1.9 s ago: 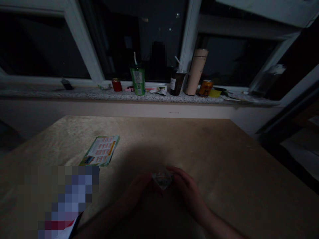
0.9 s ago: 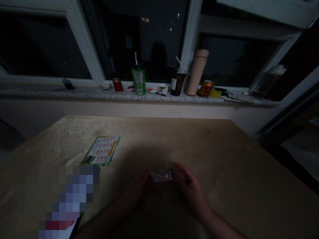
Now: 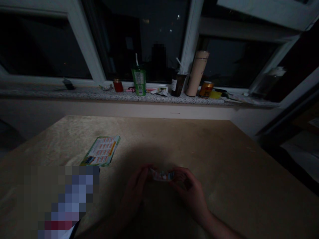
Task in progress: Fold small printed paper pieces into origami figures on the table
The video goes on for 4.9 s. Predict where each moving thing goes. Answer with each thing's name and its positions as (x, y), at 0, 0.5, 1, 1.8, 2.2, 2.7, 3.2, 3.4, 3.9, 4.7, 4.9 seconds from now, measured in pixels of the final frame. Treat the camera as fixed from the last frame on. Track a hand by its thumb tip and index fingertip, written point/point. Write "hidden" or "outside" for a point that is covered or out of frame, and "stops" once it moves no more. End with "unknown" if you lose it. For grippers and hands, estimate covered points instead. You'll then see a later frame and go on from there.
small folded paper boat: (162, 175) (164, 171) (157, 158) (155, 152) (154, 152) (155, 152) (152, 152) (153, 152) stops
left hand: (147, 169)/(153, 168) (151, 173)/(155, 165) (150, 170)/(150, 155) (151, 158)/(149, 148) (150, 159)/(149, 149) (149, 161)/(149, 152) (138, 173)/(143, 169) (131, 176)/(139, 174) (111, 169)/(119, 166) (110, 168)/(116, 164) (108, 170)/(116, 163)
right hand: (171, 182)/(173, 172) (170, 174)/(172, 169) (165, 159)/(165, 158) (162, 149)/(162, 149) (162, 150)/(162, 150) (164, 148)/(164, 148) (154, 157)/(152, 154) (145, 161)/(142, 158) (119, 169)/(113, 159) (118, 166)/(110, 162) (119, 166)/(112, 165)

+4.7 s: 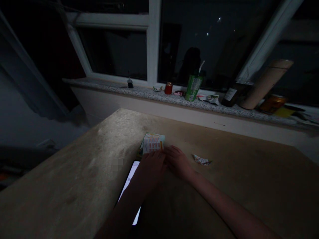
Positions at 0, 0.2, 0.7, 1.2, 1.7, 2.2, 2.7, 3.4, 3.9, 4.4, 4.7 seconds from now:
printed paper flyer sheet: (153, 145) (156, 146) (170, 156) (183, 174) (197, 187) (207, 196) (210, 198) (214, 197) (211, 194) stops
left hand: (164, 163)/(167, 160) (162, 163)/(167, 159) (165, 168)/(172, 162) (178, 193)/(188, 173) (196, 212)/(197, 183) (199, 219)/(207, 192) (205, 221)/(212, 196) (199, 213)/(212, 188) (199, 218)/(218, 197) (203, 230)/(218, 202) (204, 229)/(215, 198)
right hand: (165, 162)/(159, 156) (167, 162)/(161, 160) (184, 171)/(176, 168) (200, 191)/(191, 188) (217, 211)/(206, 202) (227, 218)/(219, 214) (226, 225)/(223, 221) (217, 204)/(222, 202) (217, 193)/(218, 195) (217, 190)/(217, 192) (217, 191)/(216, 188)

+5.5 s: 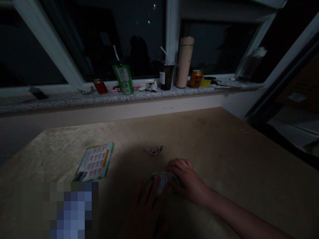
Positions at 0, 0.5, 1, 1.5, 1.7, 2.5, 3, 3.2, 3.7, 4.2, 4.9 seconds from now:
left hand: (164, 217)/(169, 186) (164, 215)/(167, 184) (165, 215)/(168, 185) (166, 218)/(169, 186) (166, 216)/(168, 185) (165, 217)/(168, 186) (166, 216)/(168, 186) (165, 217)/(168, 187) (166, 221)/(166, 186) (168, 222)/(168, 187) (169, 222)/(167, 186)
right hand: (171, 183)/(164, 172) (172, 180)/(164, 171) (172, 180)/(165, 172) (172, 182)/(164, 172) (172, 182)/(164, 172) (172, 182)/(165, 172) (171, 182)/(165, 172) (171, 182)/(165, 171) (171, 205)/(162, 194) (182, 214)/(166, 196) (186, 202)/(175, 192)

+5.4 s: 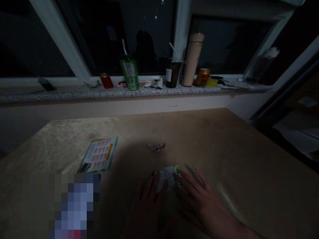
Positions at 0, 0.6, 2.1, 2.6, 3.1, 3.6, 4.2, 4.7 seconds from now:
left hand: (172, 217)/(169, 182) (172, 218)/(169, 182) (151, 187)/(157, 171) (153, 189)/(158, 171) (152, 189)/(158, 171) (151, 188)/(158, 171) (151, 188)/(158, 170) (149, 181)/(155, 167)
right hand: (186, 205)/(174, 190) (187, 195)/(180, 188) (184, 212)/(169, 192) (176, 222)/(163, 193) (177, 218)/(162, 195) (178, 209)/(168, 194) (182, 196)/(176, 194) (183, 199)/(170, 181)

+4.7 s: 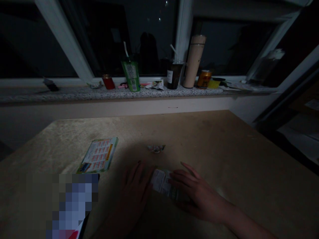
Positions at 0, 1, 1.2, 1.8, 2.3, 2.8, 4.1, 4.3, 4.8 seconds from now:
left hand: (147, 182)/(154, 169) (161, 210)/(164, 195) (157, 208)/(164, 195) (155, 197)/(162, 188) (158, 205)/(167, 195) (165, 234)/(170, 192) (158, 217)/(171, 195) (157, 216)/(172, 195) (163, 230)/(173, 196)
right hand: (180, 203)/(169, 184) (176, 206)/(169, 195) (177, 208)/(171, 196) (176, 200)/(172, 198) (180, 192)/(177, 194) (181, 181)/(185, 191) (174, 172)/(174, 176) (174, 172)/(173, 174) (174, 171)/(173, 172)

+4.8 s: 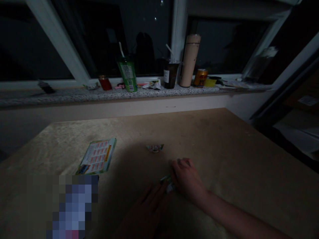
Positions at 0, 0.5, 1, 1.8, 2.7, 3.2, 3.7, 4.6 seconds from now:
left hand: (164, 228)/(173, 195) (166, 230)/(173, 192) (166, 229)/(172, 191) outside/(173, 190) (172, 236)/(176, 191) (173, 235)/(176, 191) (163, 215)/(167, 185) (171, 232)/(165, 191)
right hand: (174, 170)/(172, 171) (173, 169)/(172, 169) (173, 170)/(172, 168) (180, 191)/(169, 179) (187, 190)/(181, 187) (186, 193)/(177, 186) (183, 208)/(172, 188) (180, 203)/(170, 187)

